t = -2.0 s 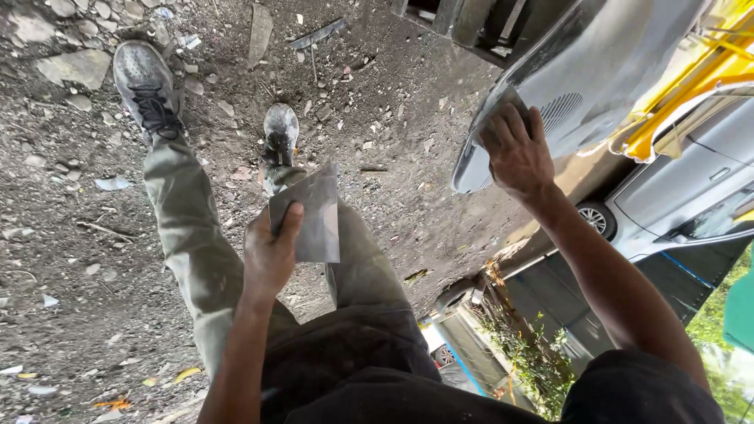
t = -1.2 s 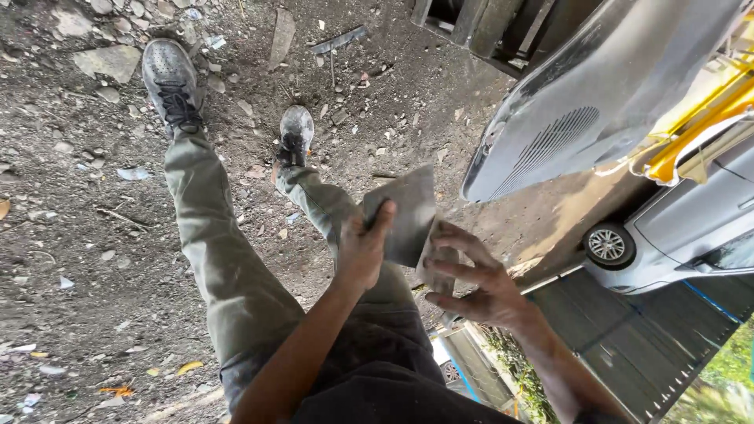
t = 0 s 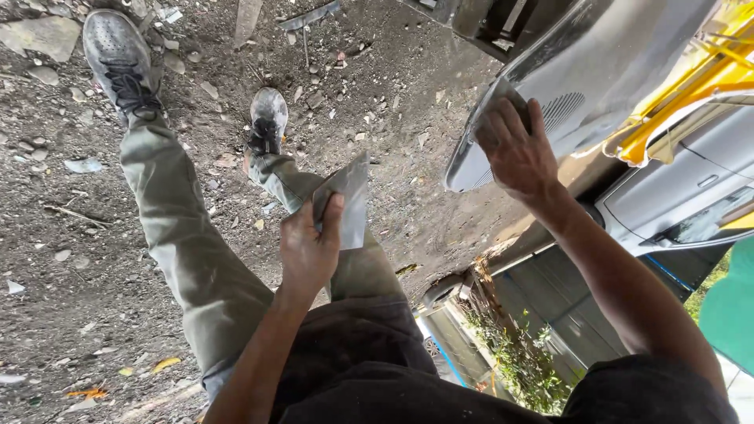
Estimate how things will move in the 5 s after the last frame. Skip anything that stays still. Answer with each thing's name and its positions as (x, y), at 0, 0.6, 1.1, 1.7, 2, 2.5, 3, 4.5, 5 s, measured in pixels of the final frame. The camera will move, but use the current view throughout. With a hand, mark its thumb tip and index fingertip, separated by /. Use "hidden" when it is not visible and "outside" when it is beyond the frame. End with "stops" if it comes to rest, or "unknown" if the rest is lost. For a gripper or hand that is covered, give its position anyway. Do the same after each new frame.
flat metal putty scraper: (344, 203) (335, 199) (399, 212) (376, 215) (367, 214) (356, 216) (415, 261) (655, 379) (676, 334)
folded piece of sandpaper: (500, 108) (503, 111) (438, 236) (501, 128) (492, 128) (546, 113) (473, 238) (656, 423) (675, 345)
left hand: (339, 199)/(338, 202) (330, 193)/(330, 186) (390, 201)/(382, 224) (371, 205)/(364, 214) (361, 205)/(354, 214) (350, 209)/(341, 231) (384, 237)/(389, 244) (670, 384)/(652, 367) (687, 333)/(676, 323)
right hand: (489, 148)/(475, 127) (491, 152)/(480, 132) (438, 267)/(430, 238) (499, 164)/(478, 145) (493, 174)/(471, 146) (534, 143)/(529, 134) (461, 264)/(443, 252) outside (654, 355)/(673, 345)

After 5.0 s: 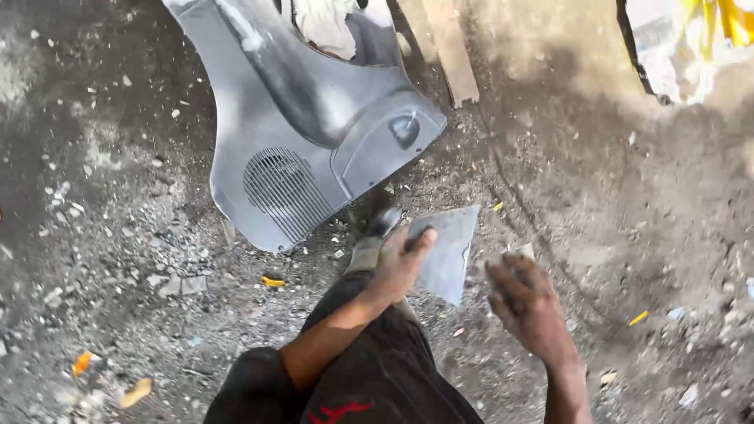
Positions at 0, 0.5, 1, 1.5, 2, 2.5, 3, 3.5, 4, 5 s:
flat metal putty scraper: (444, 250) (480, 88) (414, 146) (378, 225) (435, 180) (442, 168) (444, 172) (446, 175) (444, 175) (396, 171)
folded piece of sandpaper: (516, 266) (506, 144) (456, 97) (379, 138) (330, 156) (335, 158) (336, 163) (335, 162) (333, 160) (358, 162)
left hand: (431, 239)/(435, 236) (476, 97)/(469, 76) (398, 153)/(400, 146) (372, 235)/(368, 229) (435, 192)/(435, 187) (442, 180)/(442, 173) (445, 184)/(444, 177) (446, 187)/(446, 179) (444, 186)/(446, 178) (404, 180)/(403, 169)
right hand: (489, 300)/(490, 267) (511, 171)/(493, 144) (486, 106)/(456, 115) (409, 130)/(391, 149) (352, 143)/(345, 162) (353, 144)/(349, 162) (351, 148)/(352, 166) (351, 145)/(350, 165) (350, 145)/(347, 164) (404, 109)/(399, 126)

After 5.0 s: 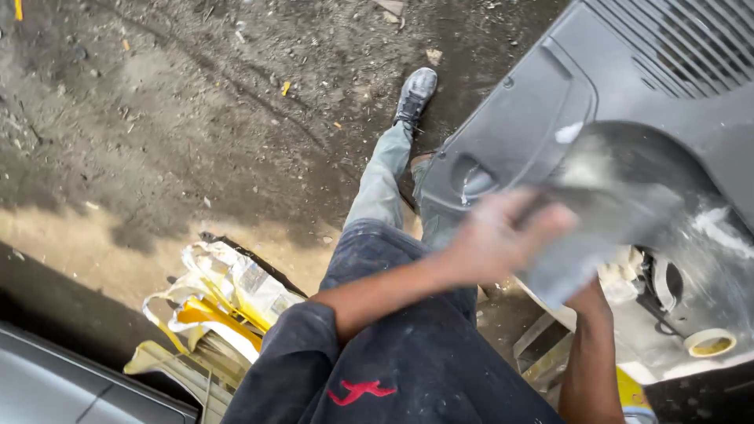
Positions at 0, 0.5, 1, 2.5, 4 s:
flat metal putty scraper: (589, 236) (543, 288) (461, 162) (610, 266) (709, 341)
folded piece of sandpaper: (607, 174) (600, 201) (506, 178) (552, 295) (682, 395)
left hand: (568, 224)/(558, 229) (550, 300)/(568, 283) (456, 153)/(459, 144) (603, 271)/(618, 254) (726, 336)/(710, 329)
right hand: (525, 262)/(524, 234) (565, 222)/(595, 192) (488, 228)/(471, 197) (533, 300)/(566, 269) (657, 396)/(697, 390)

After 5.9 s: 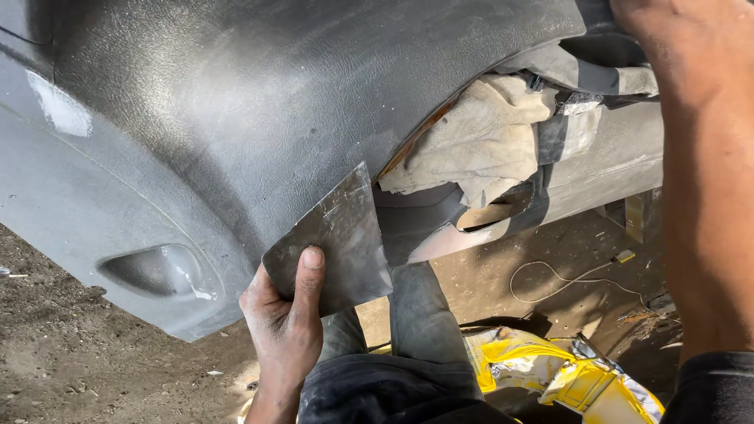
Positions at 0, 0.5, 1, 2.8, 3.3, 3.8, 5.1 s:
flat metal putty scraper: (333, 245) (328, 226) (323, 233) (318, 234) (332, 213) (335, 229) (321, 214)
left hand: (311, 254)/(319, 259) (302, 228)/(312, 230) (291, 238)/(302, 221) (289, 249)/(296, 241) (299, 223)/(308, 213) (299, 236)/(310, 216) (275, 214)/(284, 198)

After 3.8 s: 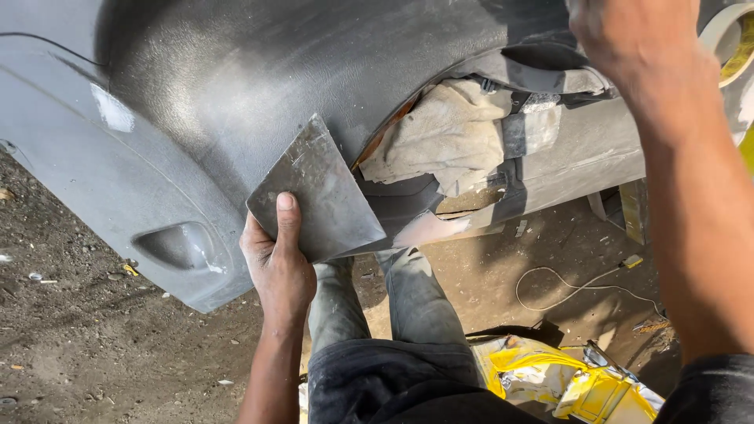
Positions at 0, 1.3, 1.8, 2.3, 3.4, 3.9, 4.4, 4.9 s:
flat metal putty scraper: (317, 194) (309, 189) (306, 184) (306, 184) (615, 194) (468, 86) (465, 83) (474, 85)
folded piece of sandpaper: hidden hidden outside hidden (617, 248) outside outside outside
left hand: (287, 196)/(298, 186) (271, 186)/(279, 176) (273, 182)/(283, 175) (273, 181)/(283, 171) (623, 220)/(595, 179) (442, 76)/(440, 74) (441, 74)/(436, 72) (452, 78)/(447, 74)
right hand: (598, 12)/outside outside outside unknown

